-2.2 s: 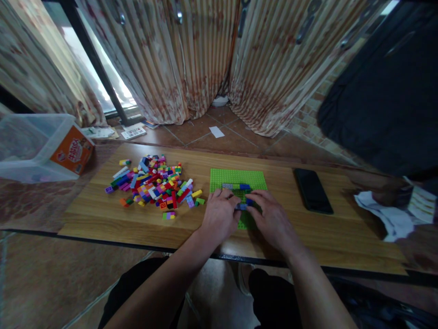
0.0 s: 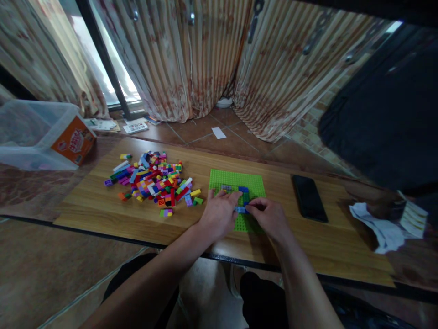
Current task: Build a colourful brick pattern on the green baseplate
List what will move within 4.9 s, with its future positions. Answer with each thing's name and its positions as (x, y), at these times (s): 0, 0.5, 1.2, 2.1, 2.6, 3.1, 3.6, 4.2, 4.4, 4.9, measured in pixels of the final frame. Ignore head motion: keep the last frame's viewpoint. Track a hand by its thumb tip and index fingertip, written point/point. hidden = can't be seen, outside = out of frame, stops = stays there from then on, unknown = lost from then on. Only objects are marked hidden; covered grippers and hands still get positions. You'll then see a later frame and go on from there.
red brick: hidden hidden hidden hidden hidden hidden (192, 184) (225, 194) (240, 189) (253, 187)
left hand: (234, 212)/(241, 195) (237, 212)/(244, 197) (233, 214)/(243, 194) (237, 216)/(242, 202) (229, 197)/(232, 186) (170, 187)/(172, 185) (192, 181)/(196, 181) (215, 190)/(216, 193) (185, 180)/(189, 184) (164, 182)/(172, 179)
right hand: (246, 206)/(247, 208) (246, 206)/(246, 208) (241, 206)/(245, 208) (240, 208)/(243, 212) (245, 201)/(249, 208) (238, 194)/(243, 200) (214, 200)/(220, 188) (222, 198)/(221, 188) (240, 188)/(245, 182) (250, 189)/(251, 186)

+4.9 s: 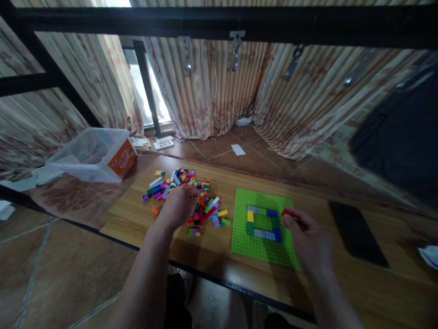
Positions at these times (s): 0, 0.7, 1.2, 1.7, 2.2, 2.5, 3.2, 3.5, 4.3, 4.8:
red brick: (287, 212) (290, 212) (297, 212) (293, 214) (283, 213) (288, 212) (291, 217) (290, 218) hidden hidden
left hand: (195, 199)/(201, 196) (237, 210)/(243, 211) (268, 229)/(270, 212) (263, 213)/(269, 208) (262, 213)/(268, 211) (262, 214)/(268, 208) (270, 213)/(277, 211) (275, 211)/(277, 210) (260, 217)/(271, 201) (266, 214)/(273, 200)
right hand: (285, 214)/(283, 210) (288, 214)/(287, 211) (297, 214)/(294, 212) (291, 215)/(287, 210) (282, 216)/(276, 210) (287, 214)/(281, 209) (291, 219)/(287, 216) (296, 216)/(293, 212) (282, 213)/(273, 210) (278, 213)/(271, 213)

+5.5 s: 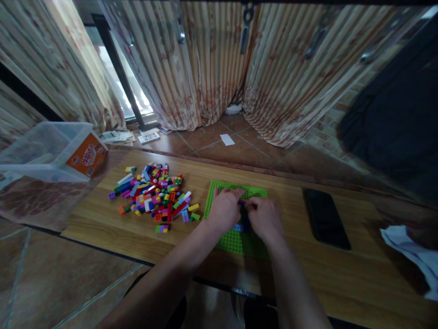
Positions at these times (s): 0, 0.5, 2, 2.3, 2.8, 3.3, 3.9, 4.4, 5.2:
red brick: hidden (261, 208) (262, 204) (264, 201) (276, 198) (211, 213) (179, 227) stops
left hand: (237, 206)/(245, 194) (230, 203)/(242, 187) (253, 232)/(250, 207) (255, 234)/(252, 207) (230, 198)/(225, 179) (164, 165)/(168, 162) (135, 168)/(136, 164) (134, 170)/(134, 165) (210, 204)/(210, 206)
right hand: (247, 203)/(241, 204) (269, 198)/(262, 195) (261, 207)/(260, 204) (262, 205)/(261, 198) (272, 200)/(272, 197) (211, 216)/(209, 210) (180, 231)/(178, 233) (195, 221)/(193, 215) (208, 207)/(216, 200)

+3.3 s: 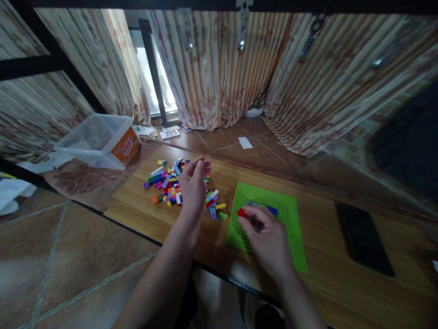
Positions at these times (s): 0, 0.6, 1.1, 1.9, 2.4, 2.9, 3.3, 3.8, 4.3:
red brick: (242, 213) (207, 222) stops
lime green brick: (222, 215) (223, 216) (223, 217) (230, 210) (234, 206) (221, 214) stops
small orange brick: hidden hidden hidden hidden hidden hidden hidden (205, 173) (237, 189)
yellow and blue brick piece: hidden hidden hidden hidden hidden hidden hidden (211, 174) (243, 191)
left hand: (204, 161)/(206, 159) (178, 162)/(177, 158) (176, 163)/(176, 159) (244, 204)/(242, 206) (228, 197)/(232, 203) (205, 194)/(215, 192) (209, 177)/(208, 171) (210, 173)/(211, 170) (242, 194)/(240, 194)
right hand: (243, 216)/(240, 210) (209, 226)/(206, 228) (223, 219)/(221, 212) (239, 206)/(245, 201) (233, 209)/(236, 203) (221, 216)/(218, 213) (227, 209)/(222, 208) (234, 206)/(226, 205) (242, 194)/(238, 195)

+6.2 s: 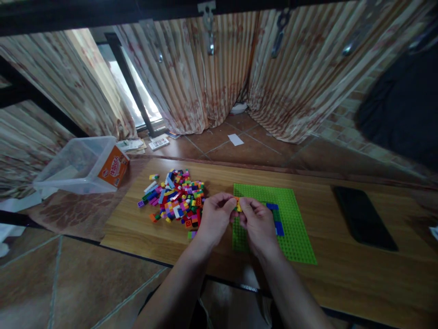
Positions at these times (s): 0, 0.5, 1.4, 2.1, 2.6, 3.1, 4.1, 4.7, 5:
small orange brick: (237, 199) (194, 188) hidden hidden hidden hidden hidden hidden hidden
yellow and blue brick piece: (239, 207) (227, 212) hidden hidden hidden hidden hidden hidden hidden
small lime and orange brick piece: hidden hidden hidden (192, 186) (187, 184) (192, 186) (189, 185) (197, 183) (203, 197)
left hand: (239, 200)/(238, 202) (195, 190)/(197, 197) (169, 188)/(176, 196) (185, 182)/(192, 191) (190, 185)/(188, 186) (186, 184)/(186, 184) (191, 185)/(193, 191) (194, 188)/(194, 191) (196, 200)/(200, 202)
right hand: (240, 197)/(238, 204) (224, 204)/(226, 210) (206, 190)/(206, 188) (196, 185)/(196, 180) (189, 183)/(192, 183) (192, 182)/(194, 184) (192, 186)/(193, 187) (197, 184)/(199, 183) (203, 198)/(203, 196)

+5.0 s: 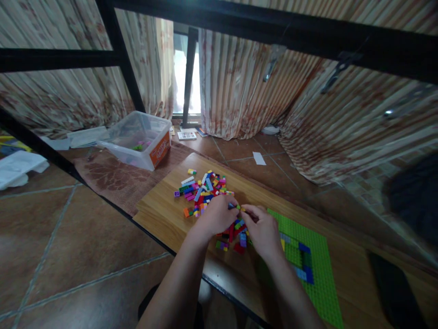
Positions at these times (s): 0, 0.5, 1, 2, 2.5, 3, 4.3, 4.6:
white and orange brick piece: hidden hidden (226, 207) (219, 205) (224, 201) (227, 188) hidden hidden
left hand: (237, 211)/(240, 215) (234, 217)/(244, 212) (204, 177)/(206, 176) (221, 189)/(217, 198) (226, 185)/(224, 197) (222, 178)/(224, 196) (221, 189)/(222, 200) (215, 185)/(217, 200)
right hand: (243, 212)/(240, 208) (242, 215)/(237, 210) (229, 210)/(224, 207) (213, 211)/(219, 195) (230, 190)/(227, 188) (232, 183)/(226, 188) (222, 196)/(220, 196) (226, 196)/(223, 195)

